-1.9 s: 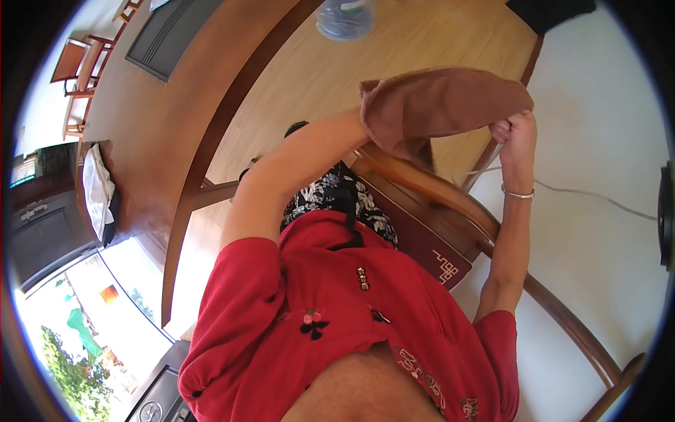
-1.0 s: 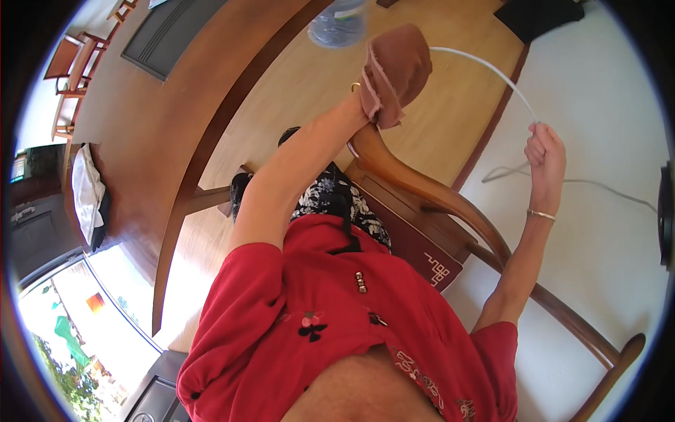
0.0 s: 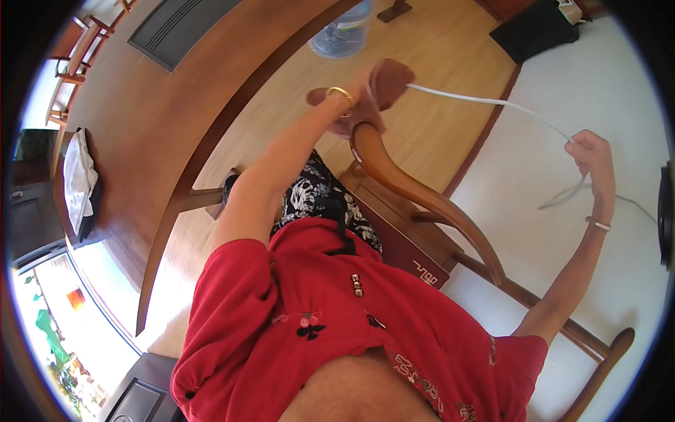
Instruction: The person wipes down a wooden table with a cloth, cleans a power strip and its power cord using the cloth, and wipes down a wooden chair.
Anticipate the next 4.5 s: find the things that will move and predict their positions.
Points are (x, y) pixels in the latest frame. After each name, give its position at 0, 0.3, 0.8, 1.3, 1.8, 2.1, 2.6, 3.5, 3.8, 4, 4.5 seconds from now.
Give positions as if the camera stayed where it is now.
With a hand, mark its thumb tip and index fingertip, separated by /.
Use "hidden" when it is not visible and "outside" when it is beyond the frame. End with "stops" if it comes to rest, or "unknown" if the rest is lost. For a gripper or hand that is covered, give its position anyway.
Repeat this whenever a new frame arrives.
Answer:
brown cleaning cloth: (380, 89) (397, 72) (434, 98) (398, 84) (335, 54) (302, 53) (258, 71) (244, 87) (242, 90) (243, 89) (247, 86)
white power strip with grey cord: (485, 100) (494, 54) (428, 167) (490, 87) (427, 107) (481, 167) (445, 162) (466, 168) (463, 164) stops
left hand: (411, 76)/(408, 79) (410, 70)/(408, 73) (434, 81)/(434, 77) (390, 69)/(392, 60) (329, 34)/(334, 25) (264, 16)/(279, 13) (225, 49)/(235, 41) (205, 64)/(217, 56) (205, 70)/(211, 60) (213, 72)/(212, 59) (224, 74)/(217, 56)
right hand: (567, 142)/(570, 145) (557, 91)/(563, 100) (574, 46)/(576, 36) (563, 109)/(561, 105) (573, 96)/(573, 97) (570, 116)/(571, 119) (562, 160)/(563, 165) (515, 173)/(512, 172) (494, 181)/(492, 175) (499, 182)/(498, 183) (512, 196)/(507, 199)

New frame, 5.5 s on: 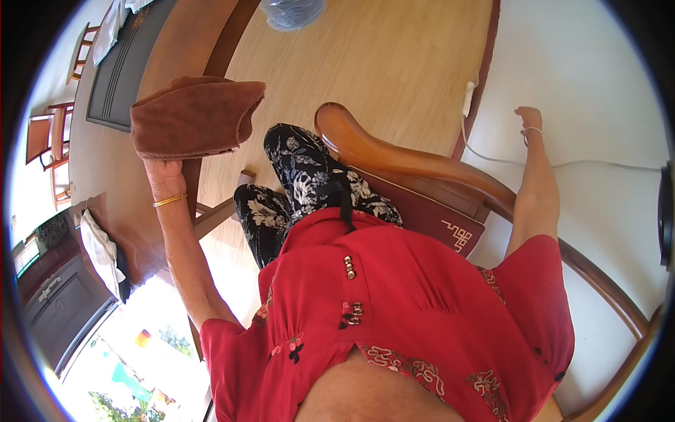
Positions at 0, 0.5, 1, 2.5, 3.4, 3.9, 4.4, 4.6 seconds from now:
brown cleaning cloth: (195, 117) (194, 119) (71, 140) (135, 95) (169, 339) (144, 314) (149, 322) (151, 302)
left hand: (148, 125)/(153, 110) (167, 125)/(156, 106) (39, 167)/(34, 154) (134, 108)/(120, 112) (173, 341)/(178, 350) (141, 318)/(147, 325) (158, 328)/(161, 331) (165, 311)/(165, 314)
right hand: (515, 108)/(516, 109) (503, 55)/(502, 52) (444, 123)/(439, 109) (433, 138)/(431, 129) (438, 135)/(437, 126) (430, 140)/(433, 120) (193, 87)/(179, 82) (177, 77)/(170, 72)

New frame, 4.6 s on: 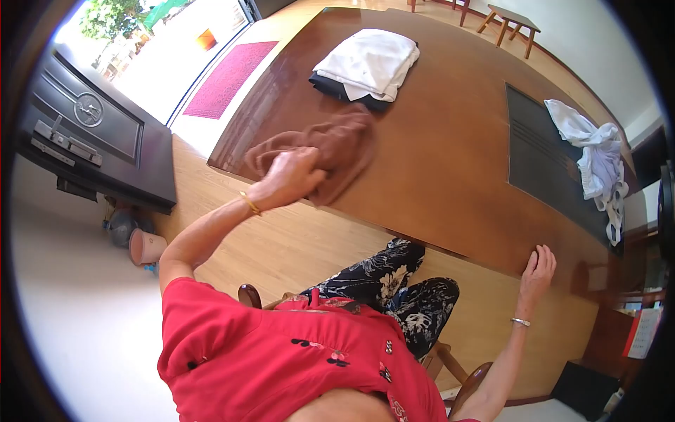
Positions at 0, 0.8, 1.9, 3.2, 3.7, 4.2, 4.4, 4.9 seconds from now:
brown cleaning cloth: (331, 150) (473, 181) (378, 26) (492, 375) (447, 411) outside hidden outside
left hand: (319, 170)/(310, 164) (442, 182)/(459, 166) (424, 19)/(428, 19) (508, 307)/(520, 302) (503, 261)/(527, 261) stops
right hand: (536, 255)/(540, 248) (542, 249)/(545, 245) (543, 249)/(548, 246) (511, 381)/(518, 372) outside/(463, 421) unknown

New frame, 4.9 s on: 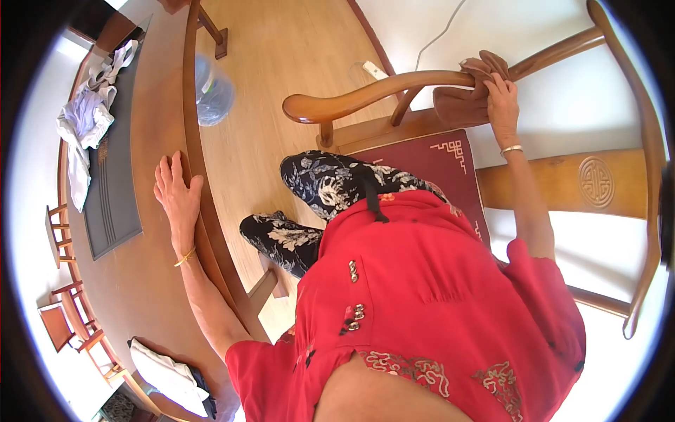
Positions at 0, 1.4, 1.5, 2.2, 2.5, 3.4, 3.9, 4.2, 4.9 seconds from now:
brown cleaning cloth: (466, 97) (469, 131) (470, 124) (463, 122) (473, 116) (405, 127) (407, 123) (398, 126) (407, 134)
right hand: (493, 94)/(487, 82) (483, 109)/(483, 107) (488, 101)/(489, 97) (481, 124)/(479, 117) (495, 100)/(494, 92) (446, 104)/(448, 91) (432, 99)/(449, 85) (410, 93)/(416, 79) (439, 113)/(439, 107)

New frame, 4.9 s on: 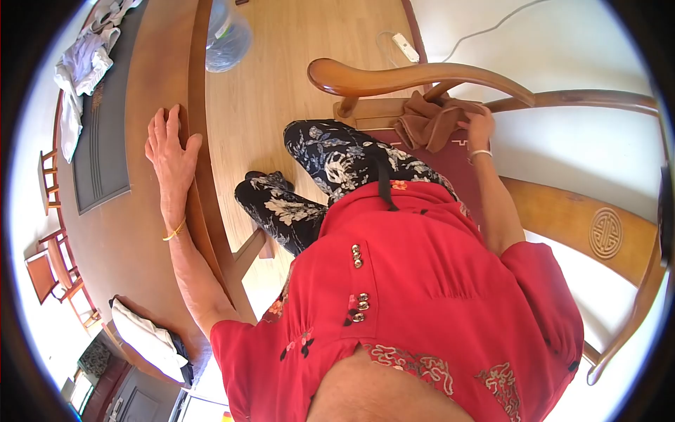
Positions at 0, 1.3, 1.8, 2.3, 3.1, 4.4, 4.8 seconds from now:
brown cleaning cloth: (430, 122) (450, 123) (431, 121) (432, 115) (429, 118) (425, 118) (353, 118)
right hand: (469, 111)/(471, 104) (481, 115)/(481, 109) (430, 97)/(432, 85) (448, 97)/(453, 87) (427, 102)/(432, 94) (359, 115)/(356, 106) (365, 80)/(364, 57)

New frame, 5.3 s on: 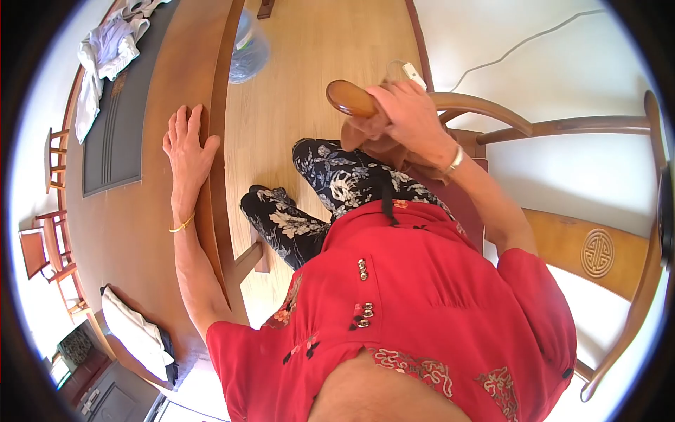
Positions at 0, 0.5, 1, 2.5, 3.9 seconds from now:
brown cleaning cloth: (378, 139) (456, 142) (459, 135) (492, 142) (465, 151)
right hand: (386, 113)/(378, 90) (515, 122)/(511, 105) (516, 115)/(512, 98) (535, 125)/(532, 122) (492, 149)/(497, 147)

